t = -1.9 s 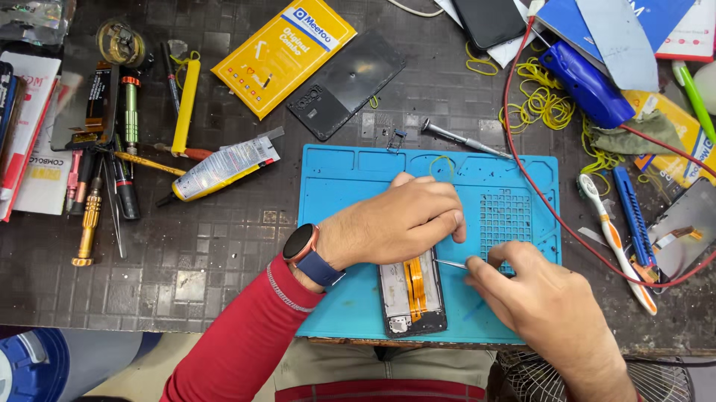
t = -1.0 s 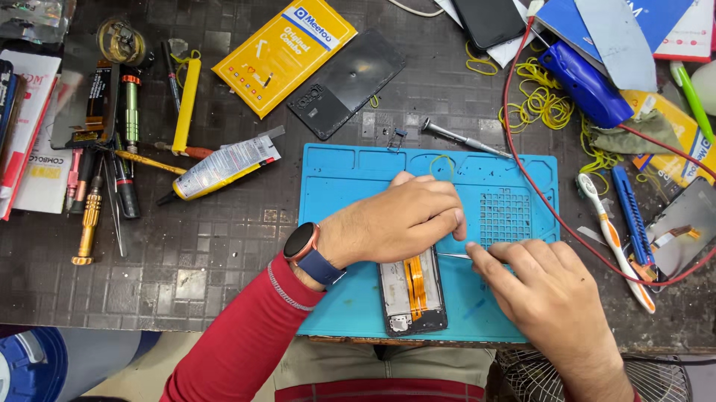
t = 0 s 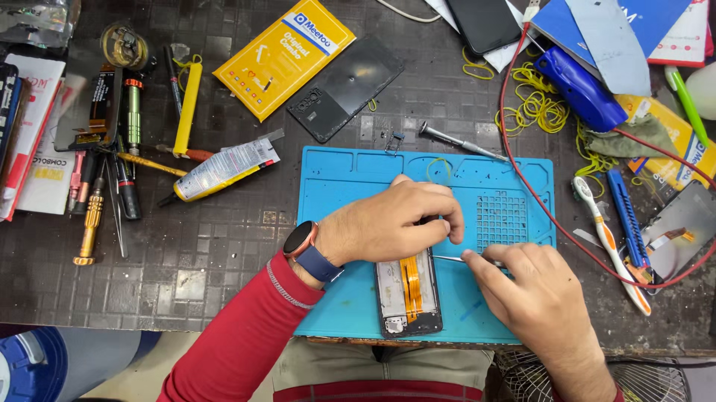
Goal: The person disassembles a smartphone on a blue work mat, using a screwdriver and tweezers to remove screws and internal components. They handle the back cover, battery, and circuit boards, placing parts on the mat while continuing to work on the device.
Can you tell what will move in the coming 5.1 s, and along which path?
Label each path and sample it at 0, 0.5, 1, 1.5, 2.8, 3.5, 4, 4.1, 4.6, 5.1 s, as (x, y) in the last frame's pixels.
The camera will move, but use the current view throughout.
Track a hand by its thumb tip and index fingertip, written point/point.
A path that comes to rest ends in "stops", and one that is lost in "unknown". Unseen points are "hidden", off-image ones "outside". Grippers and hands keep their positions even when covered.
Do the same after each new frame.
silver metal tweezers: (458, 259) (462, 269) (481, 254) (492, 241) (513, 237) (563, 234) (601, 231) (591, 238) (606, 245) (465, 175)
left hand: (439, 230)/(449, 239) (436, 239)/(449, 241) (450, 241)/(459, 233) (470, 240)/(454, 228) (432, 170)/(418, 170) (418, 140)/(412, 136) (421, 133)/(402, 127) (419, 122)/(394, 126) (409, 115)/(391, 125) (382, 186)/(370, 197)
right hand: (480, 273)/(470, 254) (476, 278)/(481, 264) (492, 260)/(501, 248) (497, 252)/(508, 242) (520, 241)/(533, 242) (559, 243)/(559, 235) (559, 236)/(606, 224) (561, 232)/(600, 225) (572, 232)/(568, 213) (429, 195)/(437, 179)

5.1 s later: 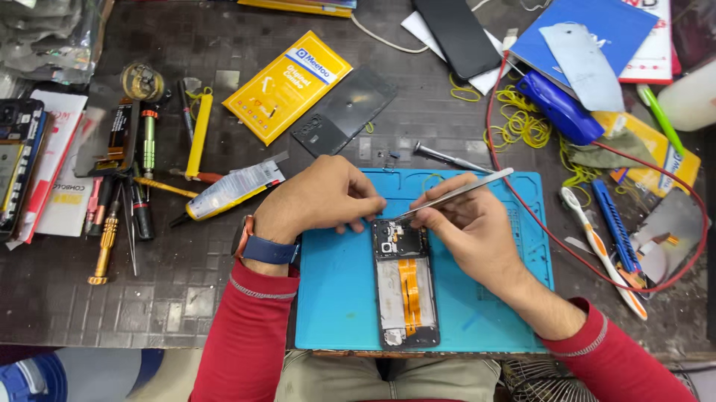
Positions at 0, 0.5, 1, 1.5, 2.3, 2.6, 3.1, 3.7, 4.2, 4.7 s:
opened smartphone with orange flex cables: (405, 283) (415, 291) (431, 294) (444, 273) (446, 289) (448, 279) (435, 290) (480, 274) (481, 265) (463, 281)
silver metal tweezers: (459, 192) (440, 205) (540, 161) (569, 149) (574, 153) (561, 161) (462, 272) (365, 327) (375, 318) (624, 287)
left hand: (381, 205)/(370, 216) (365, 241)/(377, 233) (389, 302)/(433, 244) (419, 303)/(409, 235) (431, 327)/(446, 258) (440, 318)/(443, 250) (460, 259)/(443, 240) (464, 256)/(449, 245) (467, 255)/(451, 250) (469, 314)/(468, 248)
right hand: (426, 212)/(433, 196) (412, 227)/(418, 211) (512, 170)/(524, 165) (536, 153)/(550, 153) (517, 154)/(540, 149) (513, 150)/(534, 149) (468, 240)/(461, 225) (375, 315)/(361, 273) (380, 301)/(368, 264) (563, 244)/(598, 222)

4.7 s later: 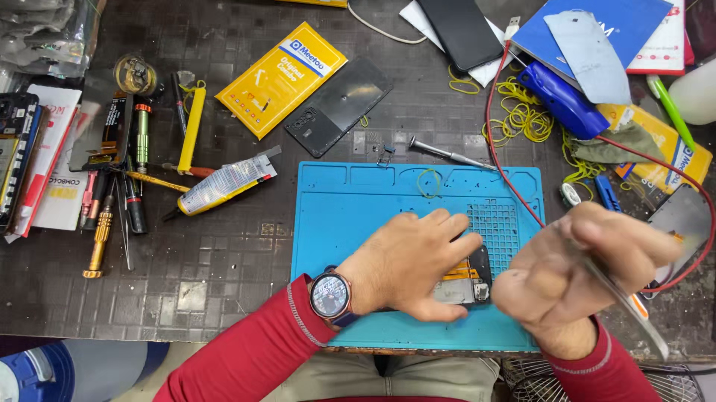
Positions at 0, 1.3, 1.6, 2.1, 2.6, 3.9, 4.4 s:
opened smartphone with orange flex cables: (454, 284) (431, 278) stops
silver metal tweezers: (618, 294) (421, 363) (409, 361) (396, 358) (389, 354) (402, 361) (409, 361)
left hand: (463, 315)/(463, 248) (455, 250)/(460, 240) stops
right hand: (557, 247)/(593, 226) (393, 333)/(419, 346) (384, 334)/(407, 348) (377, 331)/(394, 347) (373, 328)/(387, 341) (381, 326)/(399, 345) (381, 324)/(400, 339)

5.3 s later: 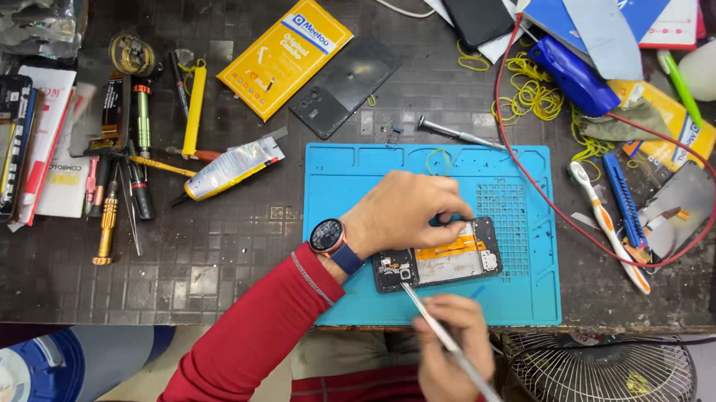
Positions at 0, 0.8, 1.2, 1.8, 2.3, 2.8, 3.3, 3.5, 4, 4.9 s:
opened smartphone with orange flex cables: (436, 258) (429, 263) (429, 262) (428, 261) (426, 261) (426, 260) (426, 262) (457, 254) (471, 261) (455, 251)
silver metal tweezers: (449, 342) (576, 297) (546, 290) (540, 287) (531, 287) (530, 291) (528, 290) (527, 291) (528, 296) (486, 290)
left hand: (460, 231)/(468, 218) (454, 235)/(465, 227) (455, 233)/(467, 226) (456, 230)/(467, 225) (455, 231)/(463, 224) (457, 230)/(466, 224) (473, 236)/(476, 220) (477, 288)/(471, 261) (467, 299)/(458, 291) (468, 263)/(478, 262)
right hand: (415, 312)/(432, 305) (539, 283)/(533, 273) (514, 291)/(528, 281) (508, 288)/(519, 279) (503, 287)/(512, 280) (503, 290)/(511, 284) (501, 293)/(507, 282) (499, 294)/(505, 282) (567, 294)/(607, 252) (502, 306)/(499, 284)

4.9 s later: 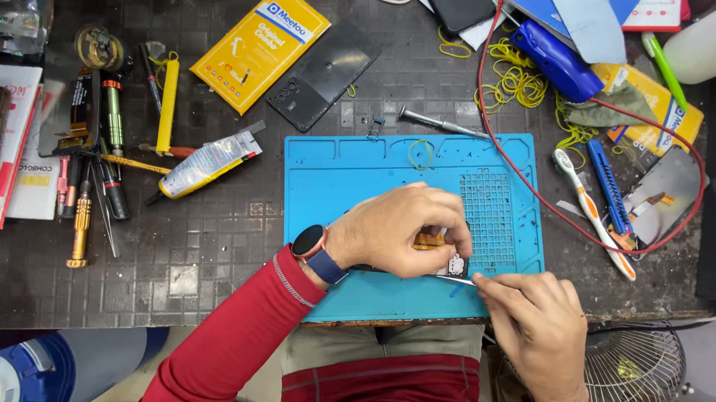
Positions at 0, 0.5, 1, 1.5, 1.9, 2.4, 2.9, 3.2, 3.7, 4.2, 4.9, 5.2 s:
opened smartphone with orange flex cables: (434, 246) (429, 263) stops
silver metal tweezers: (468, 283) (463, 282) (479, 296) (460, 301) (461, 304) (471, 295) (475, 303) (471, 296) (469, 297) (476, 310) (469, 299) (470, 303)
left hand: (447, 257)/(458, 256) (439, 242)/(467, 251) (441, 242)/(463, 244) (435, 242)/(459, 246) (434, 232)/(461, 238) (430, 222)/(461, 224) (428, 220)/(459, 221) stops
right hand: (484, 298)/(481, 276) (482, 294)/(474, 273) (476, 300)/(484, 283) (471, 311)/(474, 302) (466, 315)/(471, 304) (473, 302)/(479, 299) (468, 301)/(477, 293) (468, 300)/(477, 294) (467, 302)/(474, 295) (460, 304)/(477, 299) stops

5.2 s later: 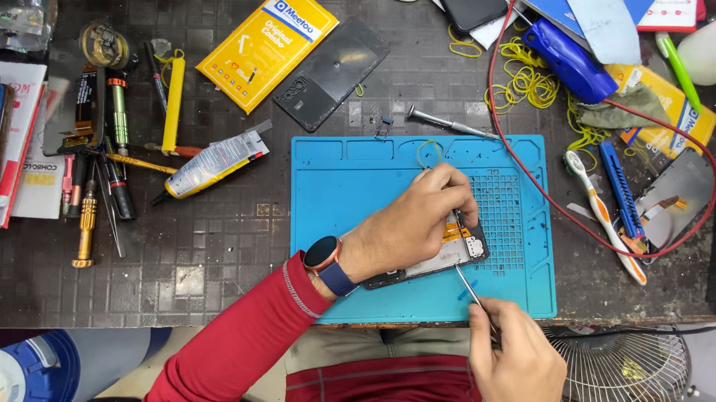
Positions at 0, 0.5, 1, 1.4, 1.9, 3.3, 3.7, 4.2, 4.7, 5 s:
silver metal tweezers: (479, 304) (481, 316) (473, 308) (469, 302) (471, 308) (464, 302) (465, 303) (469, 316) (468, 319) (462, 306)
right hand: (473, 306)/(486, 305) (463, 312)/(488, 293) (466, 306)/(478, 304) (466, 305)/(476, 303) (462, 305)/(473, 305) (466, 307)/(474, 305) (463, 307)/(475, 302) (451, 311)/(478, 298) (452, 312)/(472, 298) (459, 310)/(469, 304)

